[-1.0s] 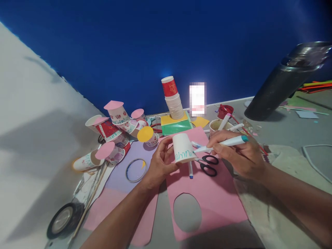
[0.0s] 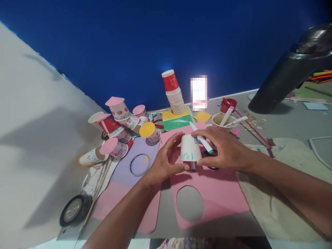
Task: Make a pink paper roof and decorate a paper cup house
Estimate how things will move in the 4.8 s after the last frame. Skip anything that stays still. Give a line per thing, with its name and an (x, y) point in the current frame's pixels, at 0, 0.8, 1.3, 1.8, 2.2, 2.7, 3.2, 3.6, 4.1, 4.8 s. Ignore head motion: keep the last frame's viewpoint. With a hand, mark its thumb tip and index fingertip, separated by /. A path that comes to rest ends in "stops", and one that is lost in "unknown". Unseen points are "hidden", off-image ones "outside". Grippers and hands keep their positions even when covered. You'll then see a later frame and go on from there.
white paper cup with house drawing: (190, 149) (186, 149) (186, 148) (185, 148) (186, 146) (185, 145) (185, 146) (186, 147) (187, 147) (180, 143)
white marker with teal end: (202, 139) (217, 158) (215, 157) (217, 150) (219, 146) (223, 142) (224, 140) (222, 141) (220, 144) (205, 130)
left hand: (191, 169)/(184, 134) (191, 164)/(184, 139) (191, 164)/(183, 139) (189, 165)/(180, 139) (190, 164)/(179, 140) (188, 162)/(177, 139) (188, 163)/(176, 140) (188, 164)/(179, 140) (189, 164)/(180, 140) (183, 154)/(174, 134)
right hand: (198, 160)/(191, 136) (204, 159)/(197, 166) (203, 158)/(200, 165) (206, 152)/(204, 159) (208, 147)/(207, 156) (211, 141)/(210, 151) (213, 138)/(212, 149) (210, 140)/(209, 148) (208, 144)/(208, 152) (205, 138)/(195, 128)

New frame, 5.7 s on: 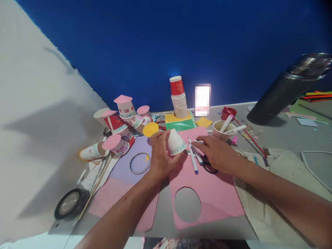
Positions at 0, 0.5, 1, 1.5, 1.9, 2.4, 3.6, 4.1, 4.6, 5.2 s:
white paper cup with house drawing: (176, 142) (191, 149) (191, 147) (193, 148) (192, 149) (186, 144) (180, 138) (182, 141) (183, 142) (179, 139)
left hand: (180, 150)/(173, 131) (193, 168)/(183, 133) (193, 164)/(185, 136) (193, 166)/(185, 134) (192, 165)/(185, 137) (189, 156)/(179, 135) (182, 150)/(173, 131) (179, 154)/(176, 132) (178, 156)/(176, 133) (181, 149)/(171, 132)
right hand: (206, 152)/(190, 144) (198, 159)/(189, 133) (195, 167)/(189, 131) (199, 168)/(188, 135) (197, 166)/(188, 134) (199, 151)/(189, 135) (239, 116)/(242, 119) (245, 114)/(246, 121) (242, 103)/(242, 108) (245, 130)/(237, 131)

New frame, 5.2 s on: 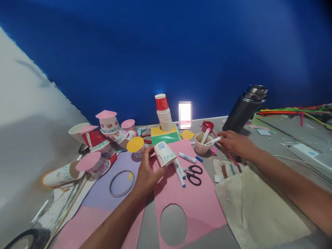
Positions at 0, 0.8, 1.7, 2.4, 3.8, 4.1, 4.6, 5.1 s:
white paper cup with house drawing: (165, 154) (168, 157) (170, 161) stops
long red paintbrush: (226, 149) (216, 134) (199, 152) (201, 150) (203, 151) (203, 153) (205, 151) (207, 151)
left hand: (167, 164)/(157, 147) (167, 173)/(163, 147) (169, 175)/(167, 152) (171, 176)/(168, 152) (172, 176)/(167, 152) stops
right hand: (222, 142)/(216, 143) (211, 127)/(209, 132) (200, 149)/(197, 152) (201, 146)/(198, 150) (203, 147)/(199, 153) (201, 149)/(197, 156) (201, 149)/(198, 154) (202, 150)/(199, 153)

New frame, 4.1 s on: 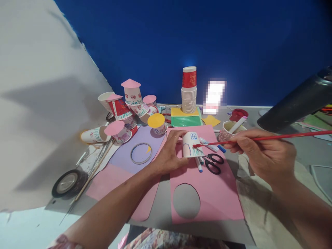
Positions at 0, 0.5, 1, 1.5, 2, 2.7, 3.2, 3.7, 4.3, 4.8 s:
long red paintbrush: (265, 138) (265, 138) (266, 137) (269, 136) (269, 136) (269, 137) (273, 134) (277, 133) (278, 136) (276, 141)
right hand: (237, 137)/(230, 143) (235, 137)/(229, 141) (237, 138)/(231, 141) (241, 135)/(235, 139) (237, 135)/(231, 140) (242, 136)/(235, 140) (251, 131)/(241, 136) (253, 130)/(243, 135) (250, 132)/(248, 134) (247, 139)/(242, 142)

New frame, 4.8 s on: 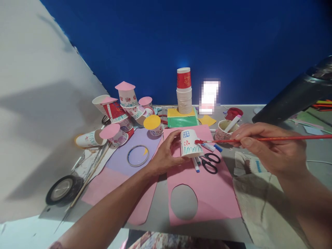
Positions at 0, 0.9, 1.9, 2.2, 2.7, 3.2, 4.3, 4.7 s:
white paper cup with house drawing: (190, 143) (191, 143) (183, 139) (183, 140) (181, 139) (182, 139) (183, 141) (182, 137)
long red paintbrush: (267, 139) (269, 136) (283, 119) (316, 105) (270, 108) (262, 112) outside outside
left hand: (191, 160)/(186, 131) (192, 160)/(186, 131) (187, 150)/(179, 130) (187, 150)/(180, 130) (184, 149)/(178, 129) (185, 149)/(178, 130) (188, 147)/(179, 121) (237, 139)/(224, 114)
right hand: (240, 138)/(236, 142) (239, 136)/(235, 139) (244, 121)/(242, 128) (259, 109)/(257, 119) (239, 118)/(240, 126) (234, 119)/(237, 125) (283, 96)/(273, 110) (300, 93)/(291, 105)

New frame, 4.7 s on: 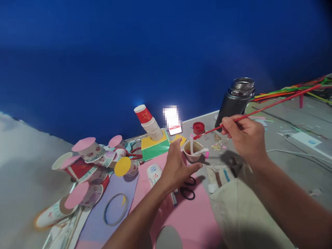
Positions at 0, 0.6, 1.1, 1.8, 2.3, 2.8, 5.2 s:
long red paintbrush: (255, 112) (252, 115) (232, 116) (213, 129) (234, 116) (243, 118) (236, 110)
pair of white markers, one pink-tipped: (196, 149) (201, 144) (177, 141) (176, 140) (185, 141) (192, 147) (194, 155)
left hand: (200, 163)/(185, 140) (204, 146)/(200, 142) (179, 140)/(176, 135) (179, 138)/(177, 134) (188, 141)/(186, 136) (195, 148)/(197, 143) (156, 185)/(141, 163)
right hand: (223, 120)/(223, 128) (235, 116)/(235, 122) (207, 127)/(209, 136) (191, 141)/(192, 147) (208, 130)/(209, 136) (215, 129)/(217, 135) (216, 109)/(220, 120)

